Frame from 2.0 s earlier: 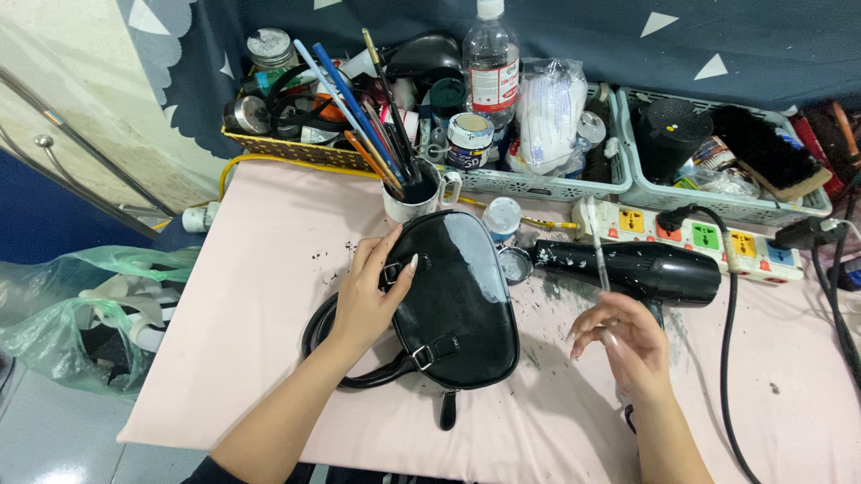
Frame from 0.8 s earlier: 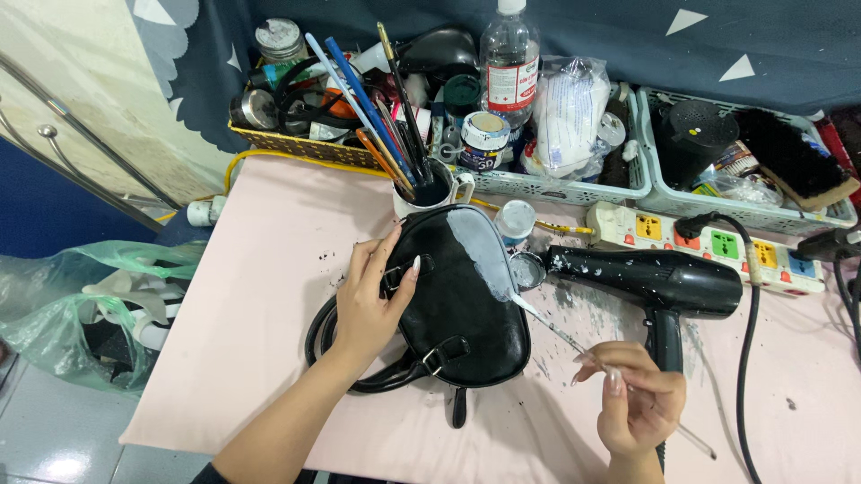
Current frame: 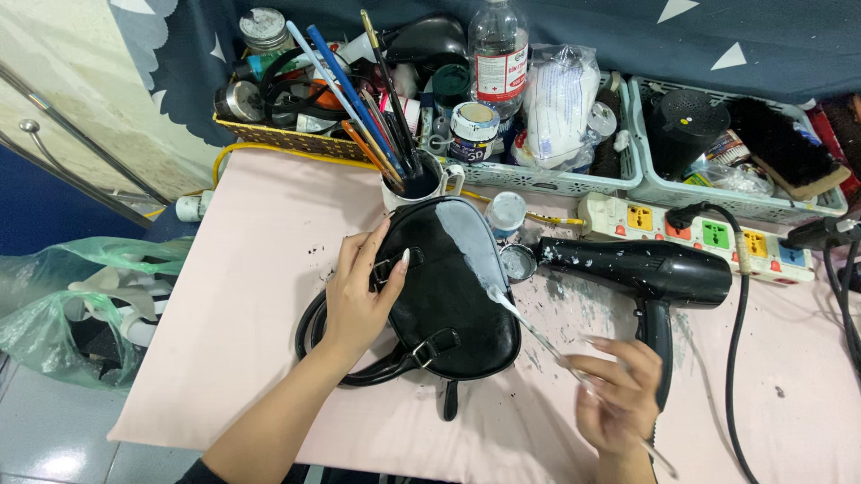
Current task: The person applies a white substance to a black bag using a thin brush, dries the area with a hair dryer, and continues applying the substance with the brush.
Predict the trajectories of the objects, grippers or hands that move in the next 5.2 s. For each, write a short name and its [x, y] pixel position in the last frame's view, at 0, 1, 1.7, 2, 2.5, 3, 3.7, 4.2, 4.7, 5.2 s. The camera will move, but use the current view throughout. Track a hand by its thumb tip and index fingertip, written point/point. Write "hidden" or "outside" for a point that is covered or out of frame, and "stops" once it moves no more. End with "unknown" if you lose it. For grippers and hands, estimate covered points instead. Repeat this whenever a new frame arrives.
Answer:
thin clear-handled paintbrush: [581, 379] [579, 388] [579, 390] [555, 382] [549, 380] [582, 393] [585, 379] [611, 370] [614, 371] [591, 374]
right hand: [587, 369]/[597, 376] [579, 374]/[594, 384] [579, 373]/[591, 385] [558, 369]/[576, 388] [550, 370]/[566, 384] [589, 375]/[593, 386] [592, 364]/[602, 378] [624, 360]/[630, 371] [628, 359]/[636, 370] [595, 360]/[609, 378]

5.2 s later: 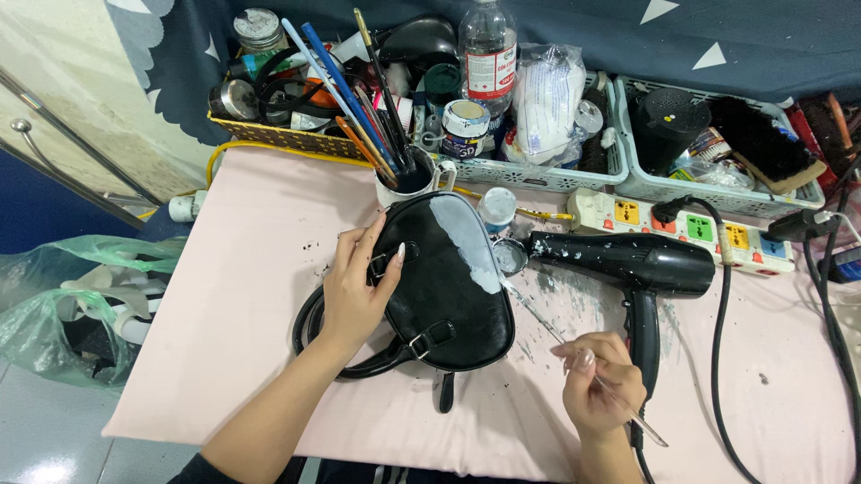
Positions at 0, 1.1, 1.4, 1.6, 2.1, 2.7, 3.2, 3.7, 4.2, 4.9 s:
thin clear-handled paintbrush: [581, 360] [572, 368] [573, 375] [580, 379] [589, 383] [558, 347] [549, 341] [562, 339] [553, 334] [550, 329]
right hand: [585, 347]/[598, 364] [572, 355]/[585, 370] [574, 349]/[564, 364] [578, 352]/[564, 365] [602, 364]/[579, 379] [551, 326]/[557, 342] [545, 324]/[551, 340] [559, 320]/[564, 336] [542, 323]/[554, 333] [545, 320]/[548, 333]

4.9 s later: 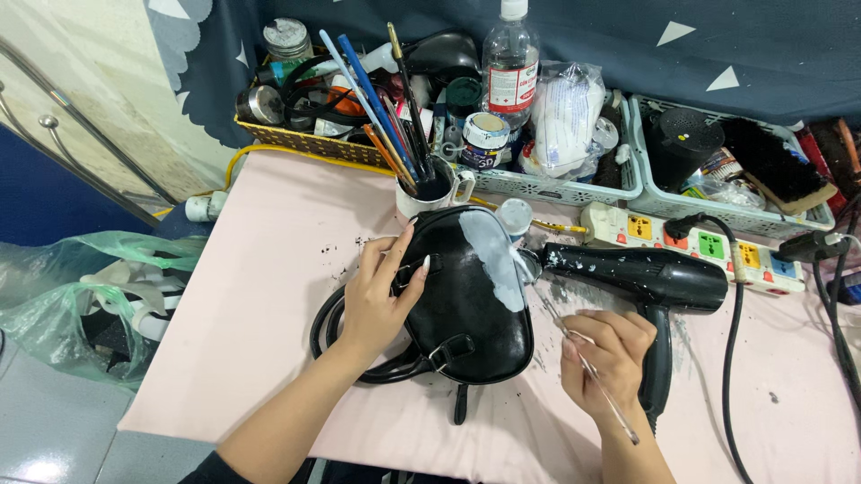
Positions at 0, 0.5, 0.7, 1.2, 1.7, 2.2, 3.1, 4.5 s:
thin clear-handled paintbrush: [570, 340] [545, 327] [540, 327] [564, 333] [528, 309] [524, 303] [582, 302] [645, 321]
right hand: [565, 331]/[568, 344] [535, 318]/[549, 329] [536, 322]/[546, 330] [561, 316]/[570, 326] [523, 299]/[523, 302] [520, 295]/[529, 302] [559, 268]/[561, 279] [654, 317]/[675, 330]

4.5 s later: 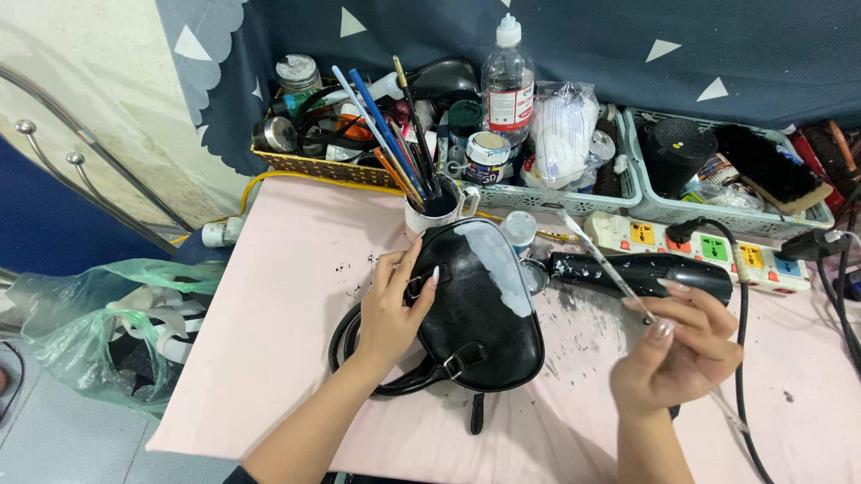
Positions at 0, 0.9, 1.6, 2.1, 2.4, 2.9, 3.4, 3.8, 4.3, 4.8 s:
thin clear-handled paintbrush: [651, 320] [597, 371] [572, 373] [574, 373] [570, 371] [602, 355] [603, 377] [581, 375] [582, 380] [610, 392]
right hand: [659, 316]/[680, 327] [598, 361]/[610, 365] [580, 370]/[587, 375] [581, 367]/[593, 374] [582, 367]/[584, 374] [598, 342]/[610, 348] [594, 355]/[589, 361] [586, 366]/[573, 369] [586, 363]/[573, 373] [620, 373]/[594, 368]

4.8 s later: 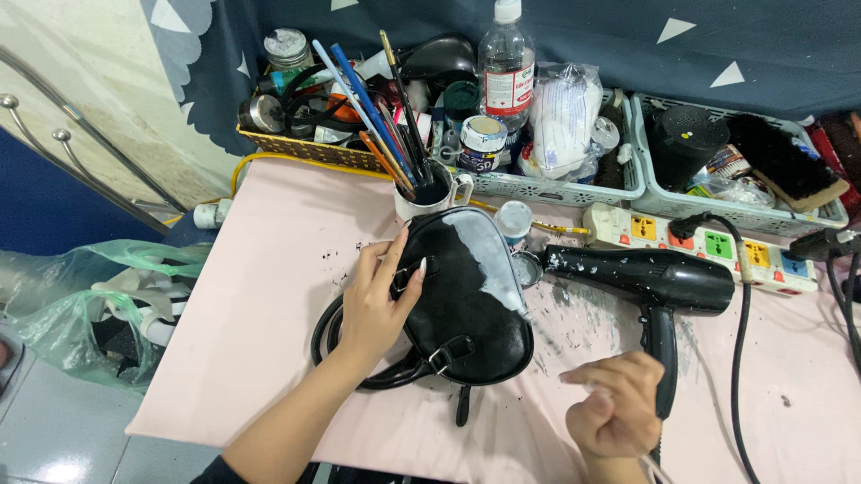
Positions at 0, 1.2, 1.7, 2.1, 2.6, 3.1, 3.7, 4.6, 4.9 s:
black leather handbag: [457, 300] [437, 277] stops
thin clear-handled paintbrush: [592, 397] [548, 356] [561, 369] [545, 355] [564, 375] [552, 361] [557, 361] [542, 350] [584, 325]
left hand: [421, 272]/[404, 228] [431, 249]/[426, 188] [432, 251]/[433, 186] [433, 255]/[440, 190] stops
right hand: [602, 378]/[577, 370] [543, 348]/[544, 350] [545, 349]/[551, 351] [546, 350]/[552, 352] [549, 352]/[553, 356] [549, 351]/[555, 359] [554, 346]/[562, 355] [549, 350]/[553, 358] [592, 322]/[595, 330]

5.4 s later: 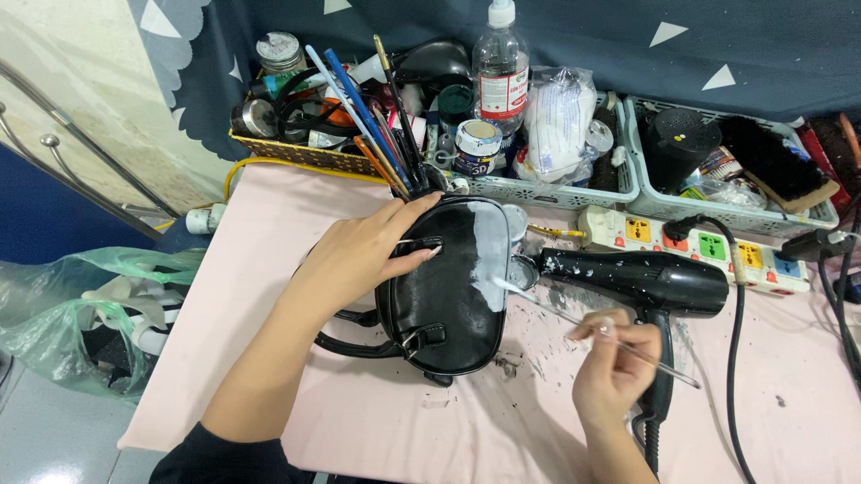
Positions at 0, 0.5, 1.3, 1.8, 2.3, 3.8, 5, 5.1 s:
thin clear-handled paintbrush: [595, 331] [634, 302] [568, 291] [570, 294] [565, 364] [559, 354] [569, 326] [570, 334]
right hand: [600, 323]/[608, 333] [650, 317]/[658, 321] [566, 287]/[575, 289] [568, 291]/[575, 299] [584, 363]/[566, 362] [559, 331]/[566, 351] [560, 300]/[568, 315] [555, 304]/[565, 319]

